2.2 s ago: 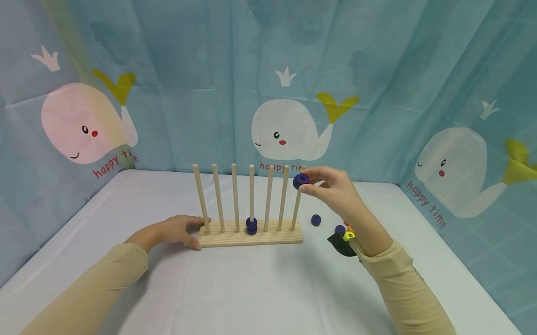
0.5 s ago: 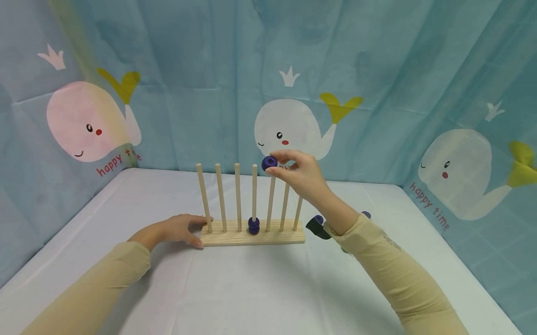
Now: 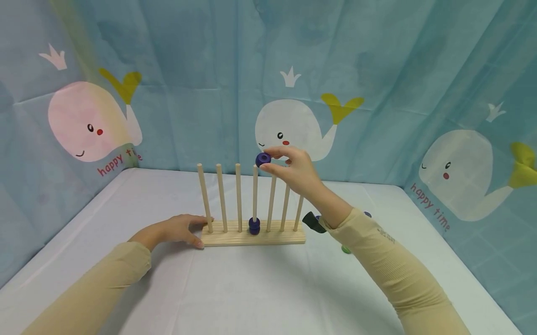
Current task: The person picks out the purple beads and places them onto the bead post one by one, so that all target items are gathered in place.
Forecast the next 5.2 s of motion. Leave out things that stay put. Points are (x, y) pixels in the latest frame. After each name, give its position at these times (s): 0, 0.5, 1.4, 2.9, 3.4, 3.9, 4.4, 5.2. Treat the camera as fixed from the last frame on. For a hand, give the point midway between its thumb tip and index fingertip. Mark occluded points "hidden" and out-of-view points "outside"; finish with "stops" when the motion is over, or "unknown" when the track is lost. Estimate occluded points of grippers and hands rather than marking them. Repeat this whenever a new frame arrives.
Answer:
purple bead: (263, 160) (257, 161) (257, 162) (254, 217) stops
right hand: (257, 160) (250, 160) (248, 162) (302, 163) (322, 169) (331, 180) (325, 197) (316, 215)

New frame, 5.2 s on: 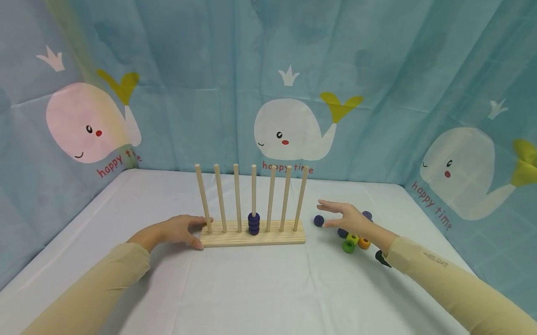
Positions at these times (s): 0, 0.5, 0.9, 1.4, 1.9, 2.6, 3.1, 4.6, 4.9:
purple bead: (319, 221) (319, 221) (319, 221) (319, 221) (320, 218) (329, 209) (330, 207) (321, 191) (316, 188)
right hand: (316, 214) (315, 218) (314, 221) (314, 221) (315, 219) (323, 210) (325, 207) (318, 192) (313, 189)

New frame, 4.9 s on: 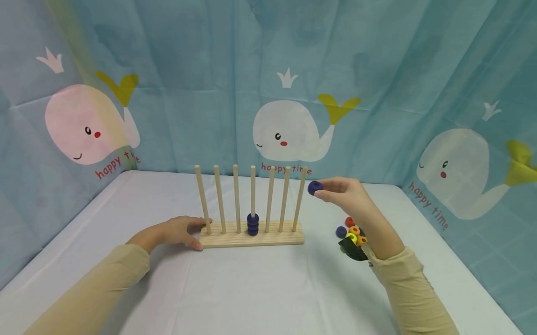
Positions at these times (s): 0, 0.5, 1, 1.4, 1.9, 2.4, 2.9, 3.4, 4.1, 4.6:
purple bead: (315, 188) (308, 183) (299, 179) (294, 176) (282, 173) (272, 167) (258, 162) (257, 162) (253, 212) (253, 212)
right hand: (312, 190) (304, 185) (296, 180) (290, 178) (278, 174) (265, 169) (251, 162) (248, 161) (250, 164) (276, 167)

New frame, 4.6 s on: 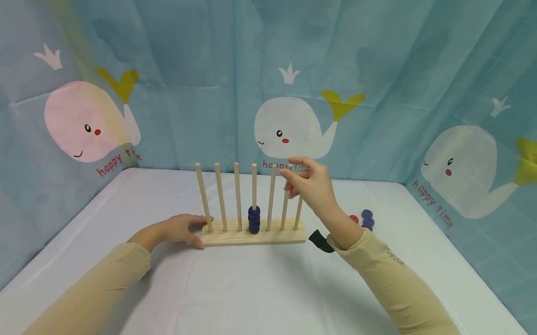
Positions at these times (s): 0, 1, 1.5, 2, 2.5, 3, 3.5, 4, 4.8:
purple bead: (344, 231) (344, 231) (344, 231) (344, 231) (344, 231) (344, 231) (344, 230) (344, 230) (345, 217)
right hand: (277, 165) (332, 181) (339, 197) (340, 212) (344, 222) (341, 229) (339, 231) (338, 232) (340, 218)

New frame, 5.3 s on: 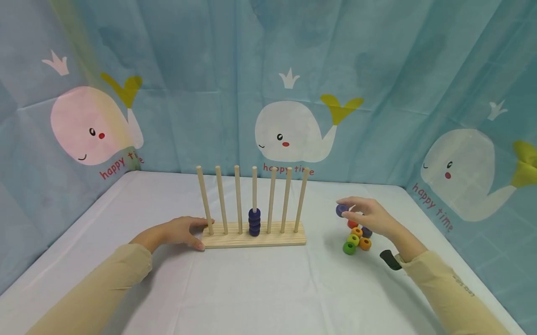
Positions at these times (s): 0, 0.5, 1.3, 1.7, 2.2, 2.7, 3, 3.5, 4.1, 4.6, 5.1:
purple bead: (341, 210) (338, 202) (326, 195) (321, 191) (308, 188) (292, 180) (285, 176) (271, 171) (258, 162) (255, 168) (255, 207)
right hand: (336, 211) (332, 201) (322, 194) (316, 191) (303, 188) (286, 181) (278, 177) (262, 172) (247, 161) (246, 160) (260, 167)

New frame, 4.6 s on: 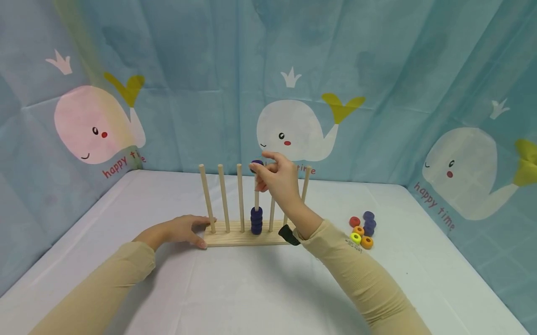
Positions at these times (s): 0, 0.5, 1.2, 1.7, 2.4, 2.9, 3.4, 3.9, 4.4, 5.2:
purple bead: (257, 167) (256, 205) stops
right hand: (248, 159) (262, 166) (304, 174) (327, 178) (352, 183) (365, 185) (368, 188) (368, 191) (365, 198) (367, 209)

